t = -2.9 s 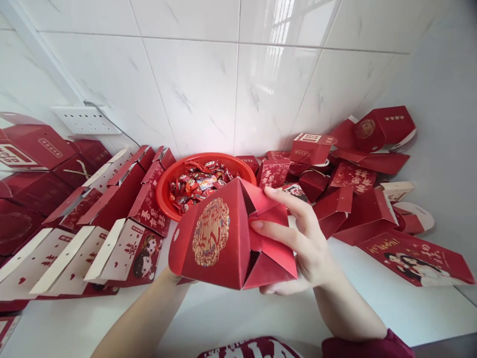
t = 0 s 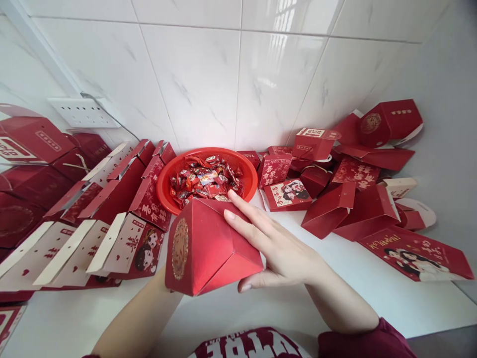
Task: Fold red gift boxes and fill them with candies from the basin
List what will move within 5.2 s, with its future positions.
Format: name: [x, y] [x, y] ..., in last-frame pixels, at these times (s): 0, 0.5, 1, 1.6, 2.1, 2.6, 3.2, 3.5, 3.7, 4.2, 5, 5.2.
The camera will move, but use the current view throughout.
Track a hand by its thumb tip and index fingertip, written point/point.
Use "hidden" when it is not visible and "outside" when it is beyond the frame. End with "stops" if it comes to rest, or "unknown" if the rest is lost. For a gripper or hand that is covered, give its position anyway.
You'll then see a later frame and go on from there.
red gift box with gold round emblem: [211, 247] [208, 234] [219, 257] [217, 255] [234, 249] [236, 244] [238, 251] [242, 258] [241, 257] [242, 255] stops
right hand: [238, 293]/[225, 215] [250, 252]/[238, 203] [240, 260]/[225, 249] [242, 254]/[226, 262] [253, 241]/[249, 250] [254, 251]/[248, 250] [250, 273]/[246, 268] [261, 259]/[246, 243] [258, 254]/[242, 235] [253, 260]/[245, 226] [260, 224]/[241, 236] [260, 225]/[241, 236]

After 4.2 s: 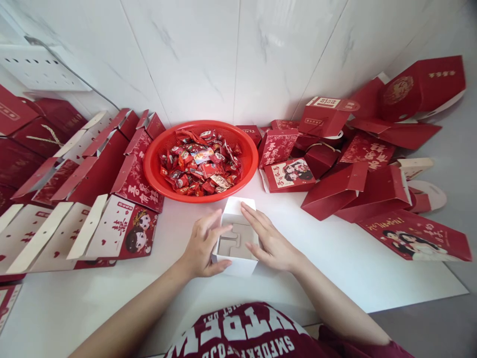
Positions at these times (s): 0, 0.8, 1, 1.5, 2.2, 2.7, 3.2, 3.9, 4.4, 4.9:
red gift box with gold round emblem: [237, 239] [237, 234] [239, 235] [228, 228] stops
dark red wrapped candy: hidden hidden hidden hidden hidden hidden [210, 189] [211, 174] [220, 245] [220, 245]
left hand: [231, 262]/[230, 227] [240, 260]/[222, 202] [241, 263]/[224, 205] [226, 249]/[217, 209] [223, 253]/[210, 207] stops
right hand: [248, 244]/[241, 210] [256, 207]/[236, 218] [257, 208]/[236, 219] [254, 199]/[248, 201] [209, 188]/[198, 194] [220, 193]/[208, 178] [206, 194]/[210, 188] [205, 164]/[208, 163] [229, 171]/[221, 176] [219, 190]/[212, 181]

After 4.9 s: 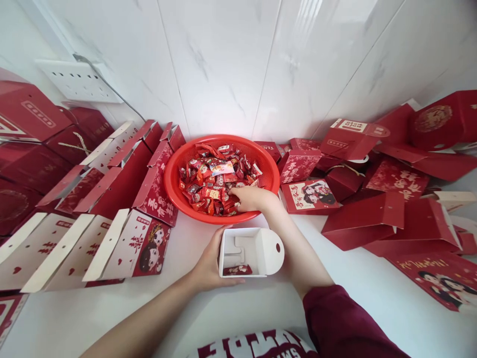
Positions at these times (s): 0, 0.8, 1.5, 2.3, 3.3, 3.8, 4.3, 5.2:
red gift box with gold round emblem: [247, 253] [247, 251] [248, 253] [249, 251] [252, 255] [249, 260] [256, 272] [274, 310]
red candy packet with round white logo: hidden hidden [241, 239] [241, 256] stops
red candy packet with gold label: hidden hidden hidden hidden hidden [216, 189] [247, 224] [254, 266]
left hand: [244, 284]/[232, 227] [243, 284]/[232, 227] [243, 284]/[234, 227] [244, 284]/[233, 226] [244, 286]/[232, 230] [244, 286]/[234, 228] [245, 285]/[236, 228] [222, 269]/[228, 235]

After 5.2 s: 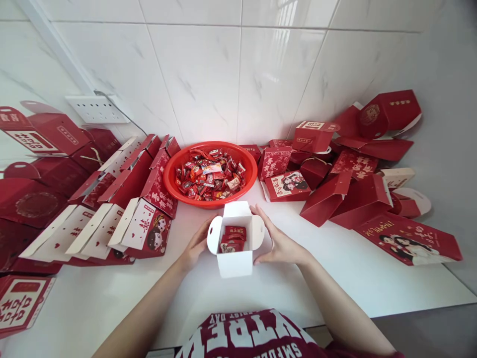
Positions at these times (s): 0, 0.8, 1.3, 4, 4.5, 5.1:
red gift box with gold round emblem: [236, 240] [232, 242] [219, 243] [49, 158] stops
left hand: [211, 239]/[216, 217] [222, 239]/[224, 236] [209, 228]/[207, 223] unknown
right hand: [256, 264]/[257, 206] [247, 242]/[246, 233] [239, 260]/[228, 247] [263, 227]/[255, 223] [335, 147]/[338, 139] [312, 127]/[317, 128]

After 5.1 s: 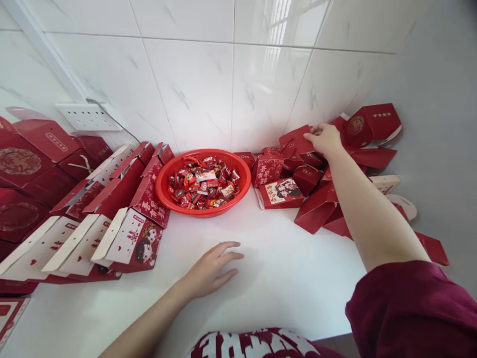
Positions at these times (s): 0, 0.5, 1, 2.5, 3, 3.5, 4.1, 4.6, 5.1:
red gift box with double-happiness label and handles: [300, 142] [250, 261] [230, 247] [229, 257] [230, 258] [230, 248] [223, 236] stops
left hand: [234, 270]/[244, 258] [198, 235]/[203, 229] [210, 258]/[225, 260] [222, 287]/[223, 231] [226, 291]/[223, 228] [230, 280]/[216, 221] [221, 254]/[214, 216] stops
right hand: [303, 137]/[308, 137] [264, 230]/[256, 238] [253, 250]/[253, 261] [247, 241]/[227, 238] [252, 250]/[228, 228] [245, 250]/[227, 224] [225, 195]/[214, 193] [180, 192]/[173, 197] [214, 200]/[203, 197]

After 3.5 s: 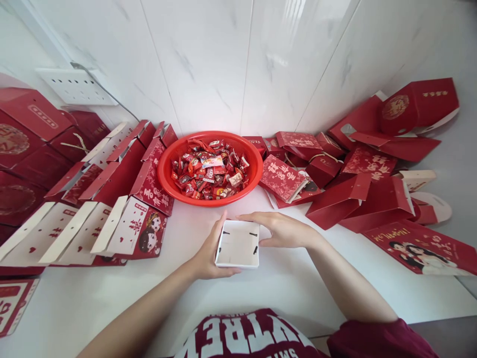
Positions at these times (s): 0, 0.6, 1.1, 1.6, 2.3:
red gift box with double-happiness label and handles: [238, 244] [231, 229] stops
small red wrapped candy: hidden hidden hidden [216, 188] [228, 228]
left hand: [239, 276]/[224, 214] [229, 248]/[220, 207] stops
right hand: [256, 247]/[236, 219] [236, 186]/[223, 184] [183, 179]/[176, 184] [221, 189]/[208, 185] [231, 216]/[223, 211]

